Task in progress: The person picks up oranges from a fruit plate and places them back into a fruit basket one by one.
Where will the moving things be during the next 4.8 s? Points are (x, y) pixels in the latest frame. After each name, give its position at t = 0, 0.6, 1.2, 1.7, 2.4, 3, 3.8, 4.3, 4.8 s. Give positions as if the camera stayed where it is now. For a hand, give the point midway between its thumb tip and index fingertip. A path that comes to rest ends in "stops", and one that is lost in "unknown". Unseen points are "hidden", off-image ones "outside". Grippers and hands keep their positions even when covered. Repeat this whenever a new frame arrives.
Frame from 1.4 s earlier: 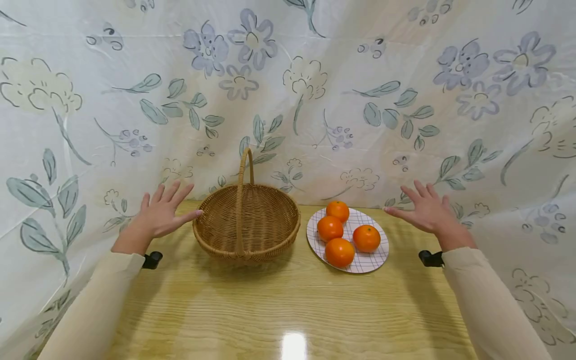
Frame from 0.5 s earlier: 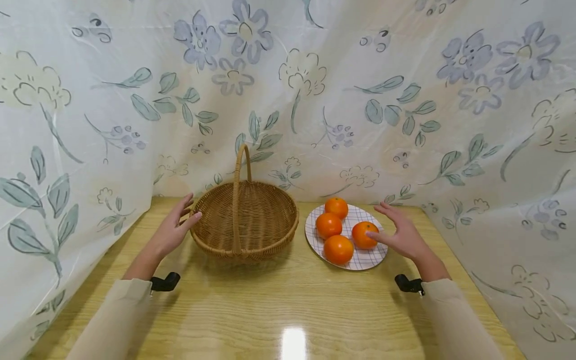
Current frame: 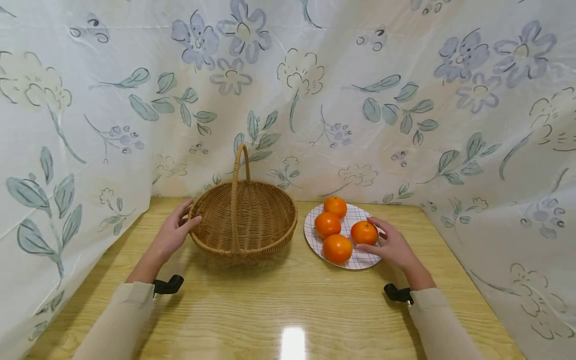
orange: (364, 234) (363, 233) (364, 234) (365, 228) (355, 214) (332, 201) (292, 192) (262, 189) (236, 190)
right hand: (366, 232) (363, 232) (365, 232) (367, 225) (357, 211) (334, 199) (292, 188) (261, 186) (237, 187)

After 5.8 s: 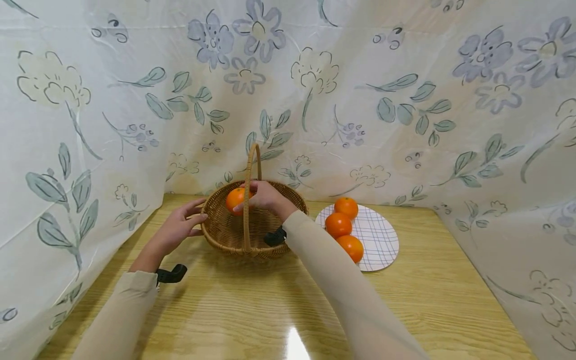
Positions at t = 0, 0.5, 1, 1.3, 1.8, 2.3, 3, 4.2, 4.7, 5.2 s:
orange: (239, 201) (244, 207) (251, 210) (251, 214) (267, 230) stops
right hand: (239, 198) (239, 205) (244, 207) (243, 210) (246, 208) (256, 200) (316, 196) (357, 240) (352, 247) (350, 248)

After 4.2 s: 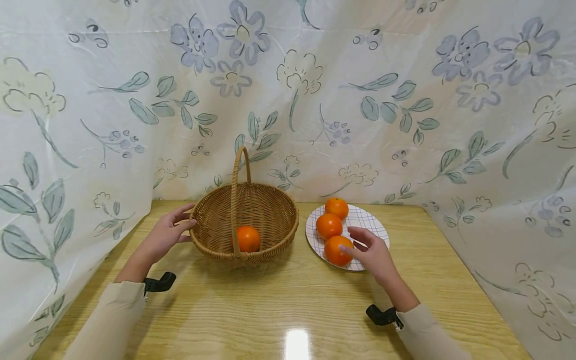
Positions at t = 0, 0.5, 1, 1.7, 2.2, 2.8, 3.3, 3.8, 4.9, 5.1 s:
orange: (338, 250) (339, 250) (339, 250) (341, 251) (343, 249) (329, 231) (311, 215) (291, 202) (248, 187) (244, 189)
right hand: (347, 238) (343, 246) (341, 247) (343, 247) (344, 245) (330, 227) (312, 211) (292, 198) (247, 185) (242, 186)

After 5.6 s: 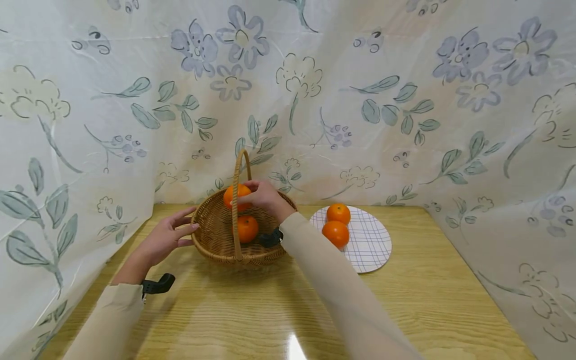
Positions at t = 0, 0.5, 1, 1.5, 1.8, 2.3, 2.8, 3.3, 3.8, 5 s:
orange: (239, 198) (234, 209) (233, 211) (237, 244) stops
right hand: (238, 194) (234, 203) (234, 206) (237, 203) (244, 197) (288, 198) (327, 212) (347, 225) (347, 233) (339, 234)

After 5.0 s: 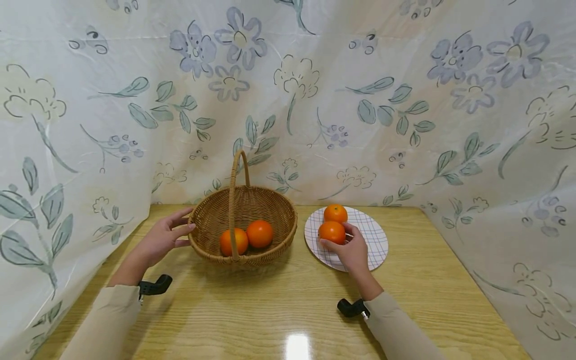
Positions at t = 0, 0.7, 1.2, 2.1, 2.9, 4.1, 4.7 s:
orange: (332, 234) (333, 235) (333, 235) (333, 232) (317, 222) (281, 203) (271, 190)
right hand: (335, 232) (336, 233) (337, 233) (335, 230) (319, 220) (282, 198) (272, 185)

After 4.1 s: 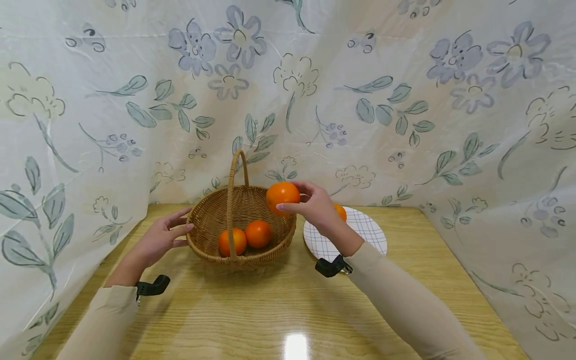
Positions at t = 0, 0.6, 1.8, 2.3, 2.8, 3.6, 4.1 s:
orange: (283, 199) (272, 187) (251, 189) (247, 200) (247, 209) (237, 220) (237, 220)
right hand: (283, 195) (272, 183) (250, 187) (248, 197) (249, 206) (252, 204) (268, 193)

